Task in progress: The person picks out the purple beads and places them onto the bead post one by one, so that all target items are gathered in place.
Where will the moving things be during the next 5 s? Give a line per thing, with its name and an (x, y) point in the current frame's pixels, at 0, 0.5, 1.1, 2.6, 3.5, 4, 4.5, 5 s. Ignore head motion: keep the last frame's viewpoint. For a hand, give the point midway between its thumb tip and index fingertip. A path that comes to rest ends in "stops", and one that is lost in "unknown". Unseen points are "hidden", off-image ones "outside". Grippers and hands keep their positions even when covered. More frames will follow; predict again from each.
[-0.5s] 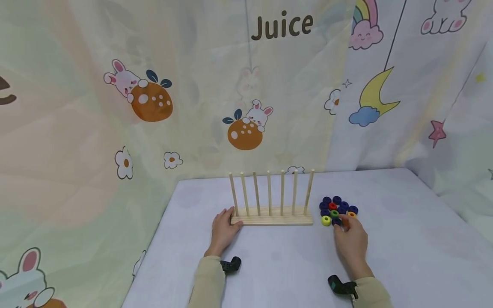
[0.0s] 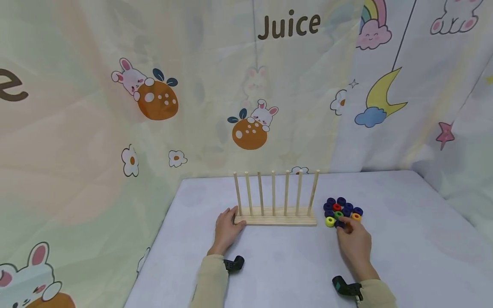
purple bead: (340, 224) (338, 227) (334, 227) (295, 233) (277, 231) (266, 224) (263, 216) (258, 204)
right hand: (343, 225) (340, 229) (334, 228) (296, 235) (276, 234) (265, 226) (262, 218) (258, 205)

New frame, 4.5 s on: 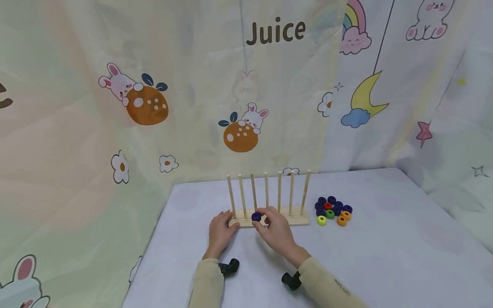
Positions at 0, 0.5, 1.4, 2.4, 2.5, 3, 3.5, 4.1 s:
purple bead: (257, 217) (252, 205) (237, 191) (231, 174) (231, 172) (230, 171) (229, 176) (234, 216)
right hand: (255, 219) (251, 207) (237, 192) (230, 175) (230, 173) (229, 171) (228, 176) (228, 179)

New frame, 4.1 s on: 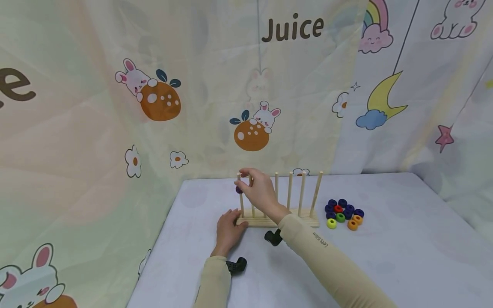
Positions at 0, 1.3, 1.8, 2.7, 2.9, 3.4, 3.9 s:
right hand: (239, 177) (249, 185) (255, 194) (269, 210) (272, 212) (285, 216) (298, 215)

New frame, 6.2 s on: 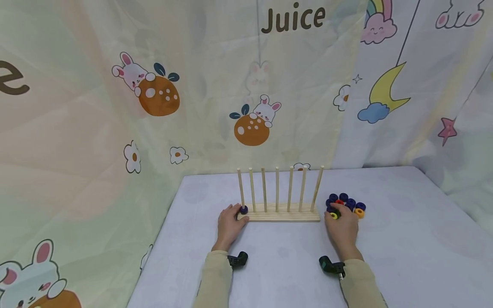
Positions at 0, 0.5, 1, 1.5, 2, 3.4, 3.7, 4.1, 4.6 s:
purple bead: (330, 210) (327, 211) (326, 211) (325, 210) (318, 211) (291, 220) (289, 220) (284, 222) (277, 222)
right hand: (333, 209) (330, 210) (329, 211) (328, 211) (320, 212) (292, 221) (290, 221) (284, 222) (278, 224)

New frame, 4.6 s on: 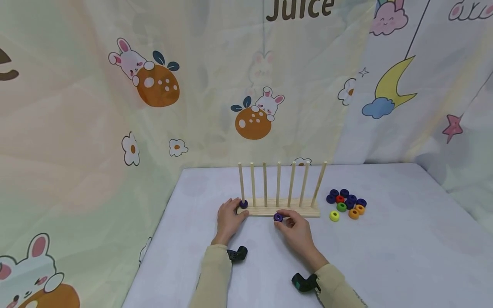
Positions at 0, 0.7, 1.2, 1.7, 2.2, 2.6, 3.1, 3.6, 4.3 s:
purple bead: (278, 218) (276, 211) (268, 203) (265, 198) (262, 193) (260, 188) (260, 182) (256, 178) (250, 170)
right hand: (278, 219) (276, 213) (268, 204) (264, 199) (261, 194) (261, 189) (260, 184) (256, 180) (250, 171)

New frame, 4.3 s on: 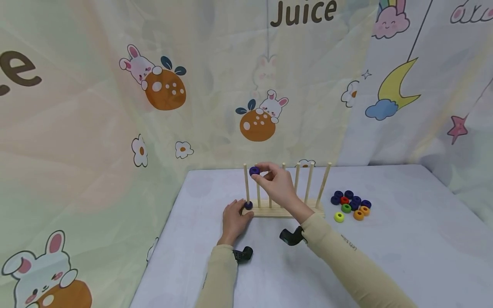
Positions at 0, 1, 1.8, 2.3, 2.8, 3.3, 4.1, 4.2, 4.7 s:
purple bead: (254, 171) (249, 163) (245, 162) (245, 166) (248, 201) stops
right hand: (255, 172) (249, 163) (246, 163) (245, 167) (246, 167) (248, 169) (256, 183) (256, 185) (260, 194)

